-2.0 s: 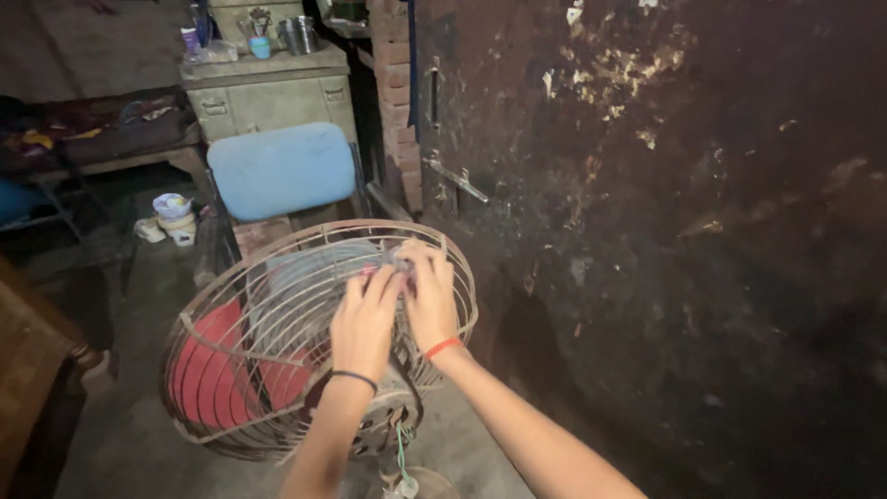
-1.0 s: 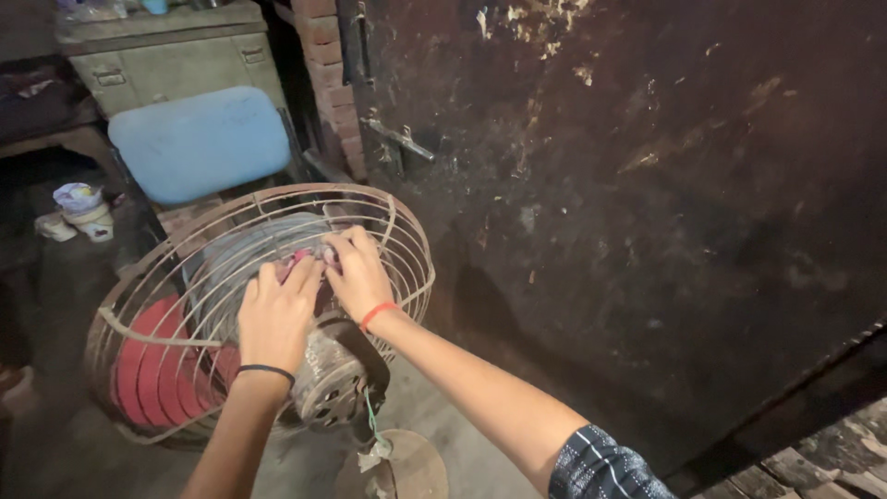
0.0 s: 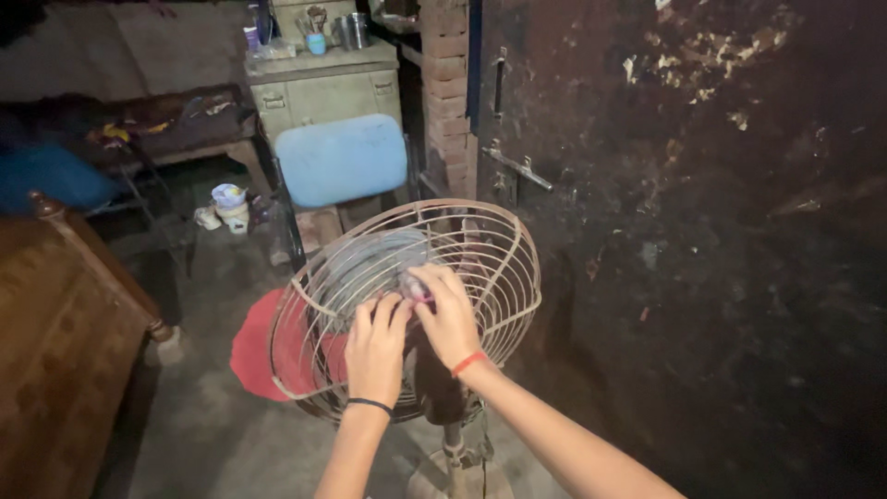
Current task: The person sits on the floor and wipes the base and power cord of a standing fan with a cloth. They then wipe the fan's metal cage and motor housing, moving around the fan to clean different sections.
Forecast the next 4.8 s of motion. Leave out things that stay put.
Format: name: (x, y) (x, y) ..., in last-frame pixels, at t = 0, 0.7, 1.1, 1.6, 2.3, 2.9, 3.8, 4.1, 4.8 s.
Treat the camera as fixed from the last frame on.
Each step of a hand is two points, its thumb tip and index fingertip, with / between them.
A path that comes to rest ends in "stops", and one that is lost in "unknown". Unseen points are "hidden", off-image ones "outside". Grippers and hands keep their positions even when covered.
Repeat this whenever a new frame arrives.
pink and grey cloth: (413, 288) (315, 292) (284, 266) (337, 235) (422, 212) (451, 216) (360, 289) (310, 304) (302, 337)
standing fan with metal cage: (413, 316) (401, 325) (399, 318) (396, 325) (415, 320) (407, 327) (409, 309) (404, 302) (411, 305)
left hand: (398, 332)/(404, 300) (315, 308)/(303, 288) (301, 305)/(293, 274) (335, 276)/(338, 251) (443, 235)/(442, 222) (472, 241)/(471, 228) (346, 341)/(350, 313) (296, 342)/(301, 321) (294, 380)/(293, 362)
right hand: (420, 303)/(414, 270) (344, 307)/(321, 289) (306, 281)/(296, 269) (351, 258)/(339, 240) (461, 228)/(446, 212) (486, 242)/(477, 214) (379, 327)/(361, 303) (330, 332)/(309, 314) (326, 370)/(304, 357)

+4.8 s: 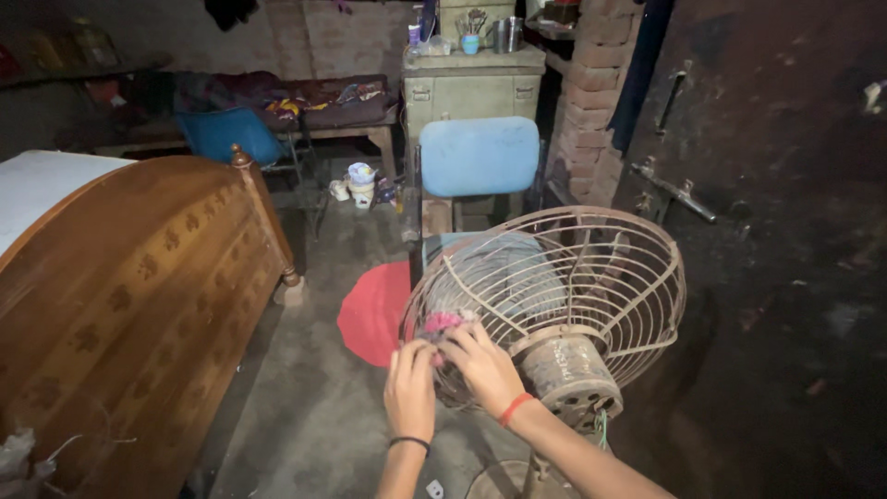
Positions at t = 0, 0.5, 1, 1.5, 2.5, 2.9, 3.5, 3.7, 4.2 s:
pink and grey cloth: (445, 328) (444, 354) (469, 444) (470, 424) (469, 399) (482, 409) (471, 407) (450, 424) (418, 400)
left hand: (432, 366)/(434, 350) (430, 385)/(423, 361) (455, 421)/(449, 415) (462, 409)/(466, 413) (464, 399)/(461, 386) (477, 399)/(477, 391) (458, 407)/(453, 396) (442, 417)/(438, 412) (409, 397)/(406, 390)
right hand: (462, 364)/(445, 347) (452, 382)/(442, 375) (471, 430)/(470, 413) (474, 410)/(477, 402) (477, 391)/(476, 380) (495, 400)/(490, 394) (479, 405)/(474, 397) (460, 418)/(454, 408) (430, 399)/(427, 385)

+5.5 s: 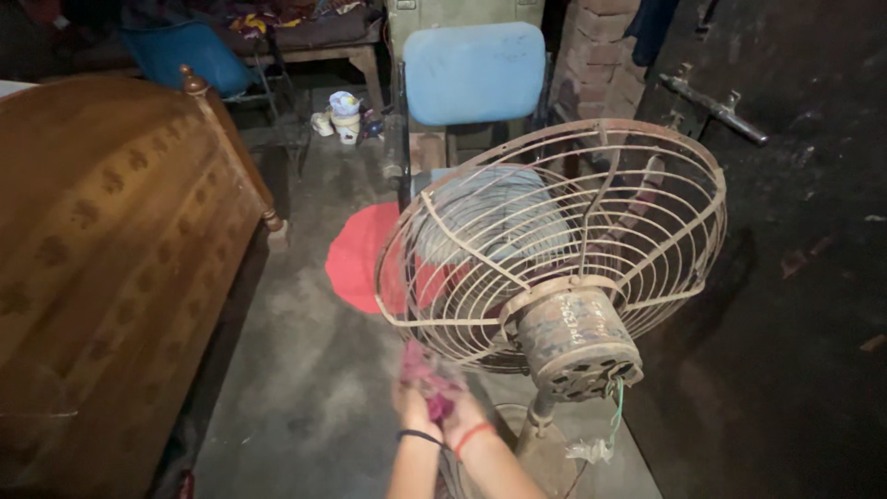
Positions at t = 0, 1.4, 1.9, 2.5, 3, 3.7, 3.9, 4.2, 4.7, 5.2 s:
pink and grey cloth: (430, 381) (482, 394) (481, 368) (486, 356) (486, 362) (494, 380) (503, 352) (496, 351) (479, 343) (588, 315)
left hand: (421, 373)/(423, 367) (456, 396)/(441, 388) (467, 363)/(453, 355) (476, 368)/(461, 347) (487, 388)/(485, 356) (495, 412)/(490, 369) (505, 391)/(506, 350) (492, 397)/(497, 352) (472, 396)/(476, 354) (576, 359)/(583, 324)
right hand: (441, 387)/(437, 364) (501, 389)/(509, 382) (489, 363)/(503, 356) (491, 360)/(493, 352) (502, 386)/(500, 361) (505, 405)/(513, 372) (512, 407)/(517, 369) (509, 402)/(509, 359) (494, 400)/(489, 355) (589, 386)/(593, 343)

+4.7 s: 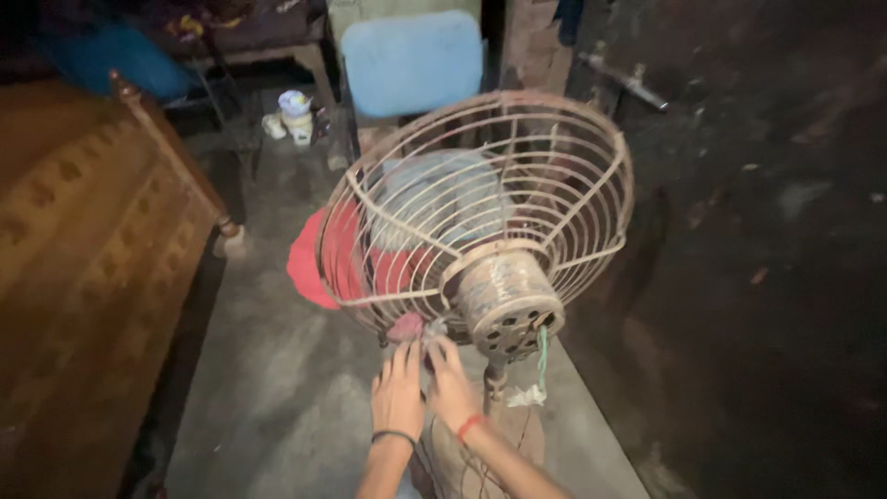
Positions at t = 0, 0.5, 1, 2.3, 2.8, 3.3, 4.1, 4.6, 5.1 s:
pink and grey cloth: (417, 331) (501, 292) (535, 285) (564, 257) (569, 246) (583, 223) (584, 215) (617, 177) (599, 192)
standing fan with metal cage: (481, 229) (489, 250) (468, 265) (466, 279) (461, 269) (474, 270) (472, 283) (474, 275) (465, 278)
left hand: (413, 382)/(414, 341) (493, 334)/(495, 301) (545, 320)/(538, 311) (567, 277)/(550, 243) (568, 261)/(554, 248) (573, 247)/(568, 223) (570, 244)/(568, 228) (610, 211)/(609, 178) (583, 215)/(577, 187)
right hand: (435, 384)/(427, 341) (507, 358)/(507, 318) (552, 320)/(541, 306) (572, 272)/(580, 248) (569, 264)/(576, 234) (583, 247)/(591, 225) (598, 253)/(592, 220) (601, 221)/(617, 183) (590, 242)/(597, 194)

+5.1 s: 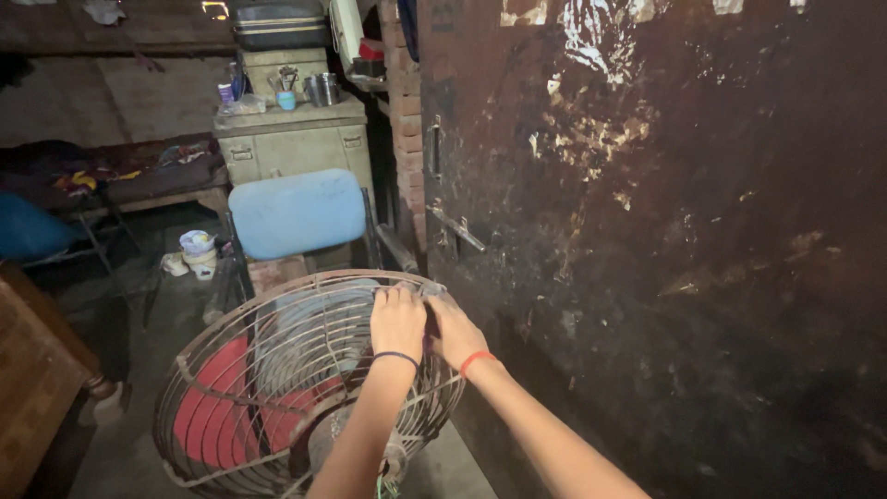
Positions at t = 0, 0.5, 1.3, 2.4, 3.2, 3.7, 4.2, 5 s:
pink and grey cloth: (428, 297) (412, 286) (402, 284) (360, 278) (396, 266) (279, 268) (193, 310) (227, 293)
standing fan with metal cage: (319, 388) (321, 380) (325, 379) (321, 372) (319, 385) (306, 374) stops
left hand: (415, 317)/(409, 294) (394, 301)/(387, 284) (389, 305)/(384, 290) (353, 290)/(354, 270) (389, 283)/(393, 274) (264, 296)/(265, 277) (178, 349)/(180, 326) (243, 322)/(232, 284)
right hand: (428, 340)/(428, 298) (408, 311)/(402, 282) (410, 320)/(396, 288) (379, 291)/(366, 266) (394, 294)/(396, 272) (291, 297)/(277, 282) (208, 340)/(195, 326) (260, 304)/(243, 281)

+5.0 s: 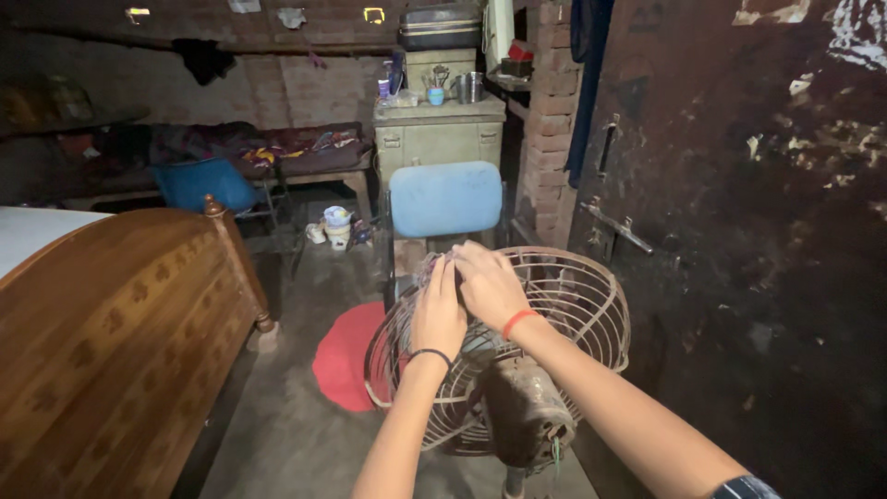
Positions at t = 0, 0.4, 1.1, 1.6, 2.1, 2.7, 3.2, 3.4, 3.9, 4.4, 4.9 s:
pink and grey cloth: (441, 268) (449, 290) (424, 289) (419, 312) (465, 348) (450, 353) (394, 324) (395, 335) (358, 382) (365, 382) (382, 331)
left hand: (452, 297)/(449, 260) (443, 308)/(443, 268) (413, 317)/(430, 292) (420, 342)/(431, 323) (465, 380)/(474, 357) (445, 366)/(447, 340) (392, 332)/(380, 312) (398, 341)/(385, 319) (366, 390)/(358, 379) (368, 399)/(358, 388) (377, 364)/(366, 347)
right hand: (467, 282)/(454, 259) (463, 295)/(451, 270) (450, 307)/(438, 293) (459, 341)/(439, 322) (498, 372)/(485, 358) (475, 370)/(454, 337) (405, 327)/(388, 304) (401, 326)/(393, 314) (366, 378)/(368, 370) (371, 392)/(368, 383) (381, 353)/(370, 334)

